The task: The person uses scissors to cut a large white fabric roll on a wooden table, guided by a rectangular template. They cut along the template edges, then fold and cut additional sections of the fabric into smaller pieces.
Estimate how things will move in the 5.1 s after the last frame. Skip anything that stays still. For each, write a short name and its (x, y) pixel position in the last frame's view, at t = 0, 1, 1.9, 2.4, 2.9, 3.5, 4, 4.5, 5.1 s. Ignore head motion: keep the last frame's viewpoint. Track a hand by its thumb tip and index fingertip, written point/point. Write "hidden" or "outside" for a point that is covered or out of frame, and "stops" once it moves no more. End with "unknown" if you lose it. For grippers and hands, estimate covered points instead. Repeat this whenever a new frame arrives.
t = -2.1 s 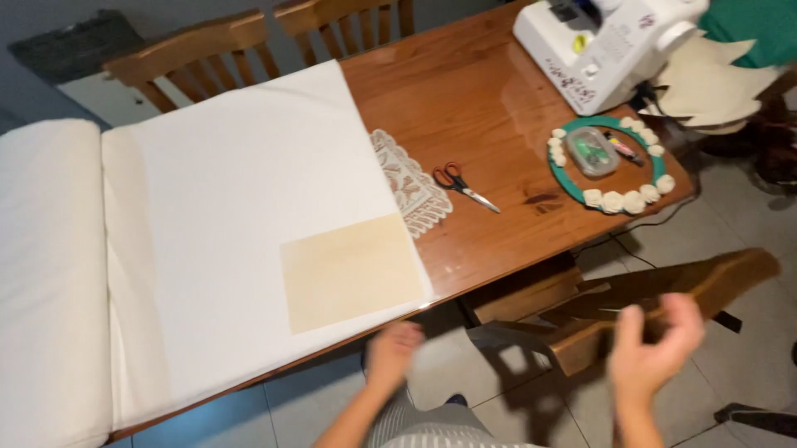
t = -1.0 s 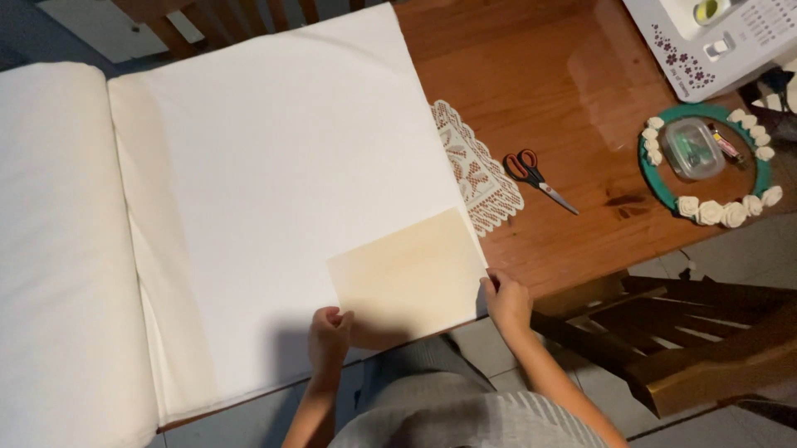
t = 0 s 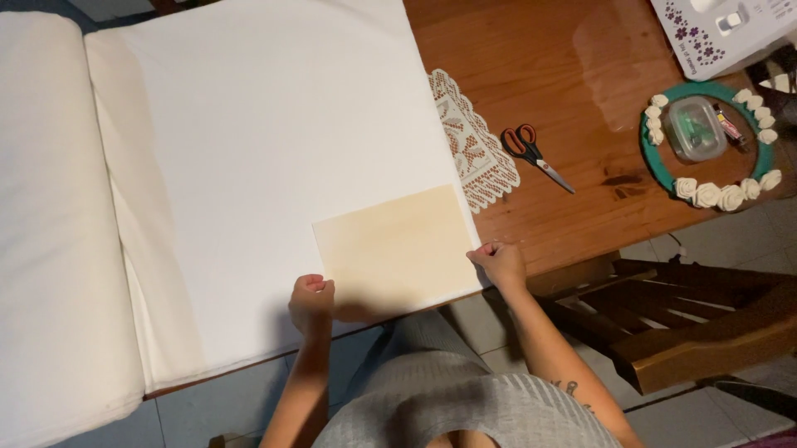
scissors with black and red handles: (536, 158) (537, 162) (316, 376) (355, 397) (345, 405) (343, 375) (341, 378) stops
left hand: (330, 285)/(322, 283) (275, 357)/(285, 359) (307, 351)/(326, 354) (320, 367)/(322, 365) (320, 338)/(319, 332) (319, 344)/(315, 337) (331, 344)/(338, 344) (328, 329)/(323, 343) (335, 326)/(330, 352)
right hand: (471, 254)/(479, 257) (549, 176)/(565, 180) (366, 358)/(358, 358) (350, 416)/(383, 423) (336, 418)/(354, 444) (330, 393)/(346, 404) (332, 390)/(344, 411) (324, 391)/(346, 411) (339, 393)/(334, 411)

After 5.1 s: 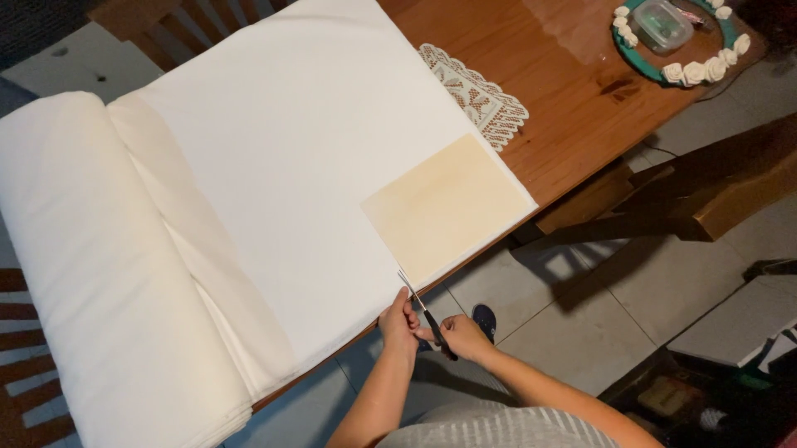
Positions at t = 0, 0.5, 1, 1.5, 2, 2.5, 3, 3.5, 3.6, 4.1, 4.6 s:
scissors with black and red handles: (428, 317) (425, 311) (422, 306) (420, 302) (417, 299) (415, 293) (412, 289) (409, 285) (409, 286) (404, 279) (400, 274)
left hand: (406, 286)/(409, 310) (408, 285)/(407, 310) (409, 288)/(405, 308) (408, 290)/(406, 309) (407, 291)/(403, 307) (406, 291)/(405, 303) (402, 308)/(402, 309) (403, 312)/(403, 312) (403, 313)/(402, 313) (404, 304)/(402, 310) (406, 313)/(404, 314)
right hand: (436, 332)/(437, 349) (435, 331)/(437, 341) (429, 324)/(434, 335) (430, 317)/(433, 331) (402, 312)/(435, 327) (396, 304)/(429, 329) (393, 301)/(420, 322) (393, 298)/(419, 319) (394, 299)/(421, 319) (387, 290)/(415, 314) (378, 283)/(410, 303)

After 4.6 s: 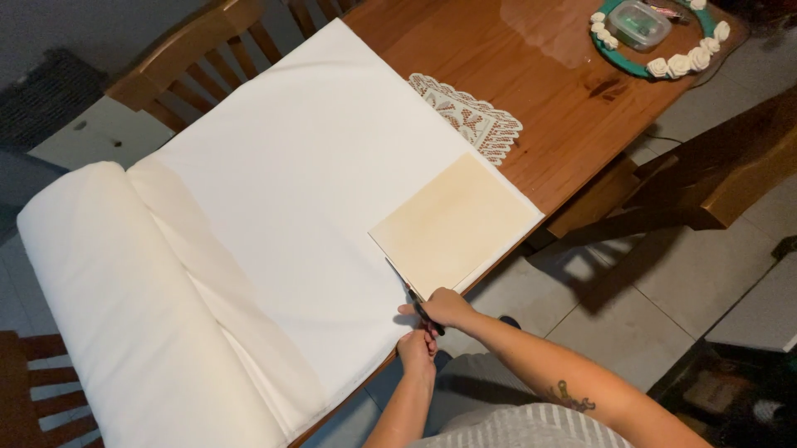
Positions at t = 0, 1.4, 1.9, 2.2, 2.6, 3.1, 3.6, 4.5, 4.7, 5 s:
scissors with black and red handles: (416, 300) (402, 287) (400, 280) (399, 277) (392, 269) (384, 262) (377, 251) (369, 245) stops
left hand: (428, 336)/(426, 338) (427, 323)/(426, 339) (432, 335)/(417, 301) (425, 349)/(424, 311) (412, 335)/(424, 302) (420, 329)/(423, 311) (425, 335)/(426, 302) (419, 331)/(427, 308) (422, 334)/(427, 308) (417, 329)/(424, 307)
right hand: (396, 311)/(429, 327) (388, 300)/(416, 316) (388, 298)/(417, 314) (386, 294)/(415, 311) (377, 285)/(409, 301) (367, 276)/(392, 294) (363, 268)/(390, 280) (356, 260)/(386, 273) stops

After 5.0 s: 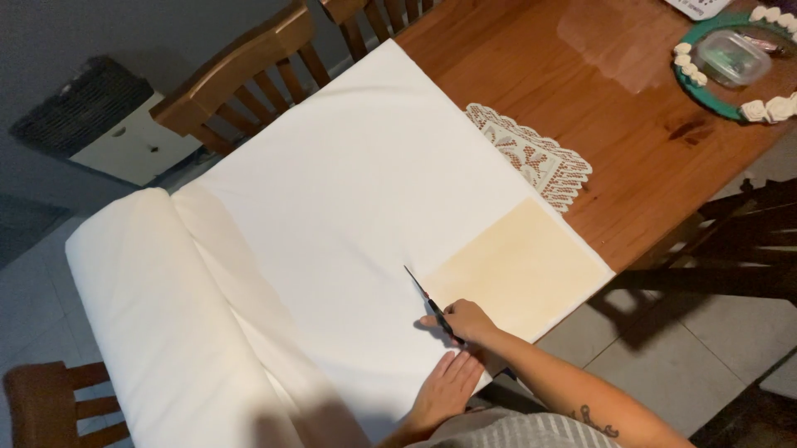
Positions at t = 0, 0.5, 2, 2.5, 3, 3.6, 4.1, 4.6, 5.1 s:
scissors with black and red handles: (432, 305) (424, 295) (407, 272) (403, 265) (396, 259) (393, 252) (389, 247) (386, 244) (381, 242)
left hand: (475, 390)/(481, 365) (479, 382)/(476, 338) (477, 379)/(473, 336) (479, 381)/(474, 337) (478, 380)/(464, 348) (480, 381)/(476, 337) (480, 382)/(476, 337) (480, 381)/(469, 352) (476, 384)/(478, 339)
right hand: (417, 321)/(444, 333) (407, 311)/(442, 327) (389, 285)/(421, 300) (384, 279)/(415, 293) (379, 274)/(410, 284) (376, 266)/(407, 277) (371, 260)/(402, 271) (367, 257)/(399, 267) (364, 255)/(396, 262)

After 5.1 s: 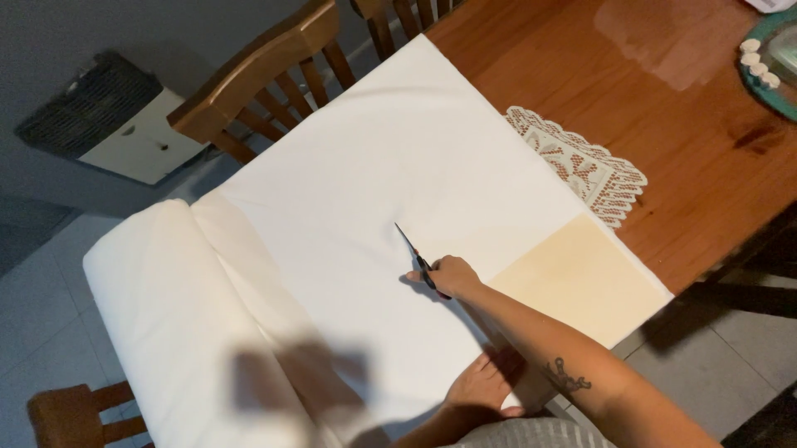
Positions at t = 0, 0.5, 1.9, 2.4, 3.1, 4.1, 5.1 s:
scissors with black and red handles: (422, 261) (415, 258) (406, 245) (399, 233) (396, 222) (392, 213) (380, 200)
left hand: (524, 412)/(523, 362) (508, 388)/(521, 364) (477, 340)/(468, 294) (475, 339)/(467, 297) (477, 336)/(467, 298) (480, 332)/(470, 285) (468, 336)/(460, 319)
right hand: (405, 276)/(439, 283) (398, 271)/(428, 282) (390, 258)/(421, 269) (380, 246)/(412, 262) (377, 234)/(406, 248) (377, 227)/(406, 235) (363, 212)/(392, 224)

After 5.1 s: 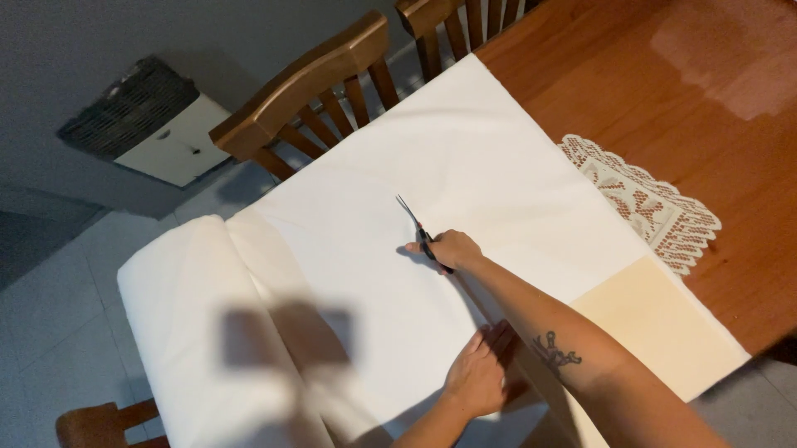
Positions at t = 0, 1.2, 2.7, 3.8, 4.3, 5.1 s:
scissors with black and red handles: (423, 235) (436, 248) (509, 133) (438, 230) (423, 228) (430, 229)
beige rectangular template: (658, 333) (658, 333) (499, 213) (487, 179) stops
left hand: (512, 388)/(501, 365) (527, 384)/(517, 328) (426, 200)/(421, 197) (448, 267)/(432, 231) (456, 262)/(442, 240) (436, 271)/(412, 240)
right hand: (405, 247)/(434, 261) (418, 266)/(455, 275) (536, 144)/(532, 135) (426, 240)/(451, 259) (403, 235)/(421, 248) (411, 237)/(436, 258)

